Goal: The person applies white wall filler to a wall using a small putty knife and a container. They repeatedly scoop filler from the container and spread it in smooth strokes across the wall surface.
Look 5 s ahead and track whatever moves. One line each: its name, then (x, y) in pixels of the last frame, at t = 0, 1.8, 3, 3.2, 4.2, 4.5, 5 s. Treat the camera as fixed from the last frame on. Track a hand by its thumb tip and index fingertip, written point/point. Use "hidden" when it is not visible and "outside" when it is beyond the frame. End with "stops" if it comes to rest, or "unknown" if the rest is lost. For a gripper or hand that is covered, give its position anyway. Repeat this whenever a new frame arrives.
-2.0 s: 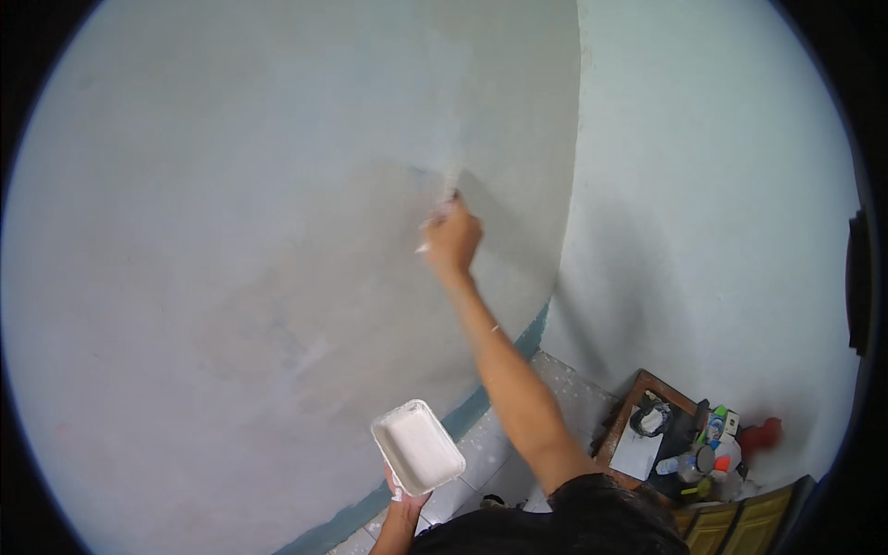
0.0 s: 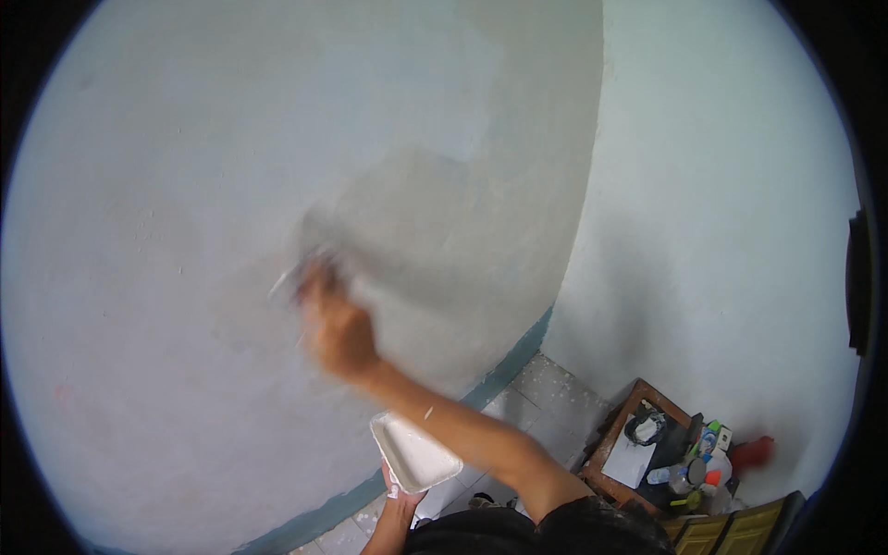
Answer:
red-handled putty knife: (308, 261) (483, 270) (420, 436) (422, 442) (437, 434) (443, 429) (441, 428)
right hand: (315, 304)/(325, 267) (465, 285)/(468, 277) (424, 436)/(428, 426) (424, 443)/(429, 432) (445, 434)/(442, 424) (455, 431)/(449, 418) (455, 433)/(449, 415)

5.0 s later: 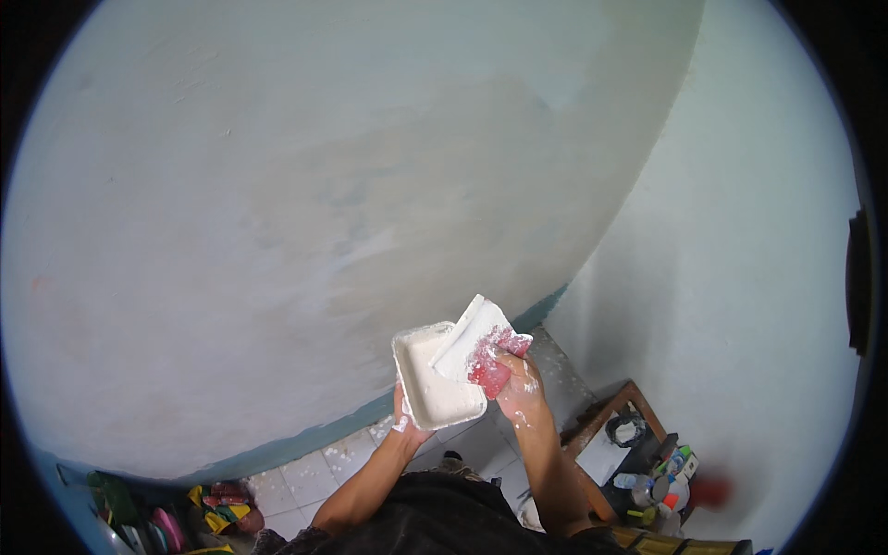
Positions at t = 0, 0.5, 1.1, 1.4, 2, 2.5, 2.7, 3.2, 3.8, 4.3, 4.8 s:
white rectangular filler container: (435, 384) (431, 394) (393, 445) (350, 481) (299, 450) (308, 443) (312, 441) hidden hidden (345, 436) (347, 433)
red-handled putty knife: (479, 345) (471, 347) (480, 258) (543, 329) (257, 371) (335, 306) (243, 372) (396, 278) (458, 263) (309, 380) (472, 231)
right hand: (495, 353)/(489, 334) (490, 353)/(481, 335) (501, 228)/(497, 230) (539, 330)/(547, 309) (267, 391)/(271, 368) (332, 323)/(340, 305) (261, 394)/(248, 365) (393, 308)/(388, 287) (444, 276)/(450, 261) (308, 400)/(308, 378) (455, 245)/(467, 233)

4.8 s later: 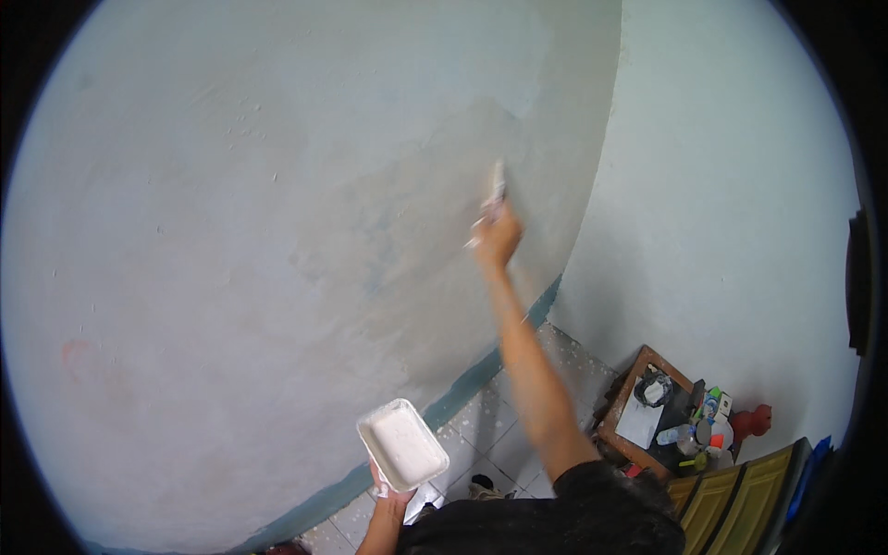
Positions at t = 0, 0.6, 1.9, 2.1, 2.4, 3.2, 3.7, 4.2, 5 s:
white rectangular filler container: (402, 445) (410, 440) (404, 435) (396, 439) (384, 445) (413, 437) (433, 422) (449, 409) (465, 396)
red-handled putty knife: (494, 198) (387, 344) (472, 297) (397, 344) (484, 332) (475, 415) (457, 405) (448, 403) (438, 392)
right hand: (482, 215)/(490, 202) (395, 366)/(391, 354) (468, 309)/(478, 282) (409, 359)/(407, 331) (486, 339)/(487, 331) (484, 415)/(485, 401) (459, 404)/(477, 394) (454, 403)/(465, 386) (446, 403)/(447, 383)

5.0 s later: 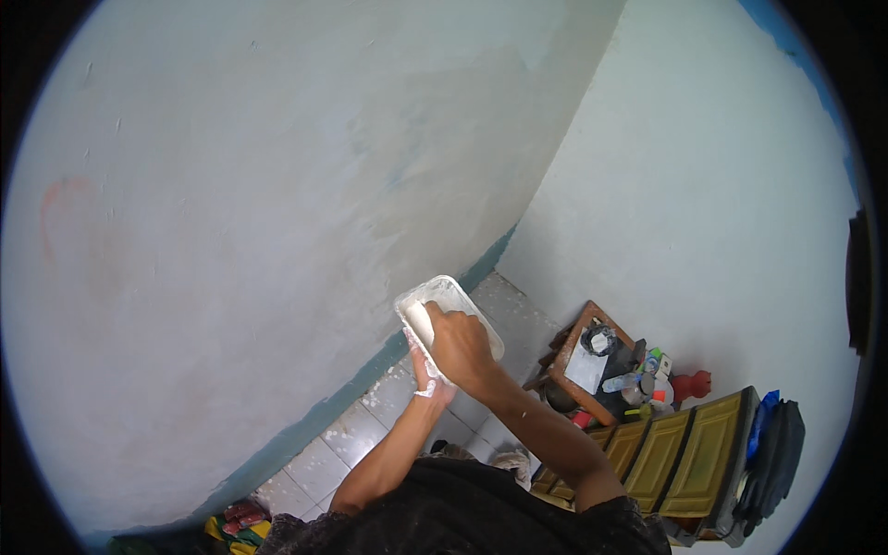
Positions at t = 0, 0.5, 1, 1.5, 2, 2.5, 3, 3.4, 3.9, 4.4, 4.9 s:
red-handled putty knife: (423, 319) (424, 316) (452, 306) (453, 308) (473, 301) (488, 292) (500, 303) (528, 294) (536, 183) (532, 31) (591, 66)
left hand: (406, 332)/(432, 311) (412, 329)/(438, 307) (413, 326)/(439, 305) (414, 327)/(440, 310) (413, 322)/(441, 303) (419, 316)/(447, 299) (418, 316)/(449, 303) (415, 320)/(443, 307) (408, 319)/(426, 300) (419, 323)/(429, 301) (429, 333)/(440, 311)
right hand: (433, 332)/(433, 310) (438, 322)/(438, 309) (462, 316)/(460, 301) (459, 318)/(461, 304) (478, 299)/(480, 284) (494, 293)/(494, 280) (507, 296)/(507, 289) (535, 293)/(536, 279) (552, 194)/(546, 183) (528, 68)/(534, 32) (596, 63)/(584, 64)

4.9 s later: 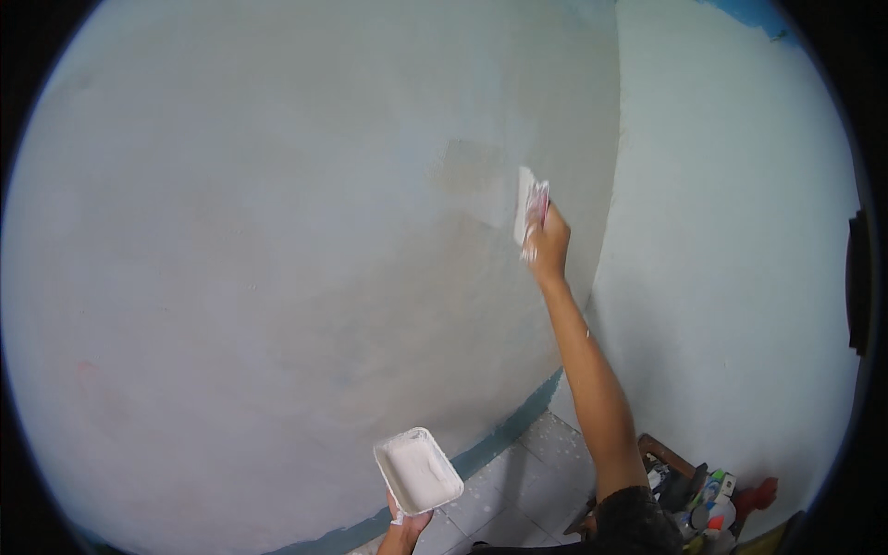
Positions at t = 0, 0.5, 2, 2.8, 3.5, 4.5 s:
red-handled putty knife: (531, 205) (336, 272) (423, 272) (401, 261) (342, 283) (426, 469)
right hand: (532, 202)/(527, 204) (364, 304)/(352, 253) (436, 298)/(413, 275) (415, 289)/(418, 248) (382, 279)/(387, 266) (432, 466)/(437, 456)

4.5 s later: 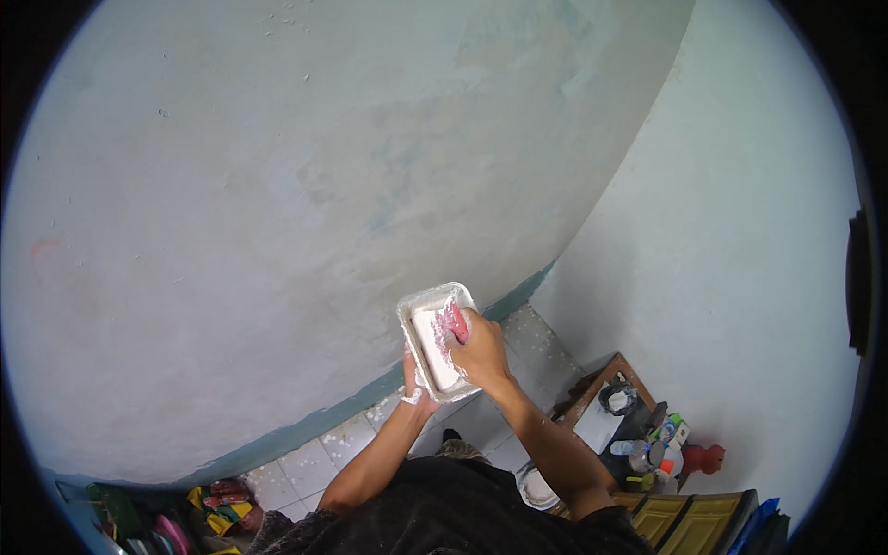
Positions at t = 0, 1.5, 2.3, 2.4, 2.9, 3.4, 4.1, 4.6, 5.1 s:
white rectangular filler container: (440, 341) (437, 353) (435, 350) (438, 348) (434, 348) (434, 348) (435, 348) (438, 351) (432, 360)
red-handled putty knife: (441, 337) (474, 315) (588, 96) (580, 77) (595, 101) (422, 65) (514, 116) (446, 72) (406, 188)
left hand: (413, 332)/(445, 319) (409, 340)/(436, 329) (410, 339)/(432, 324) stops
right hand: (449, 334)/(454, 325) (490, 321)/(484, 304) (587, 98)/(587, 90) (566, 79)/(571, 72) (587, 104)/(585, 106) (436, 97)/(454, 51) (528, 147)/(542, 103) (432, 121)/(465, 76) (425, 221)/(410, 178)

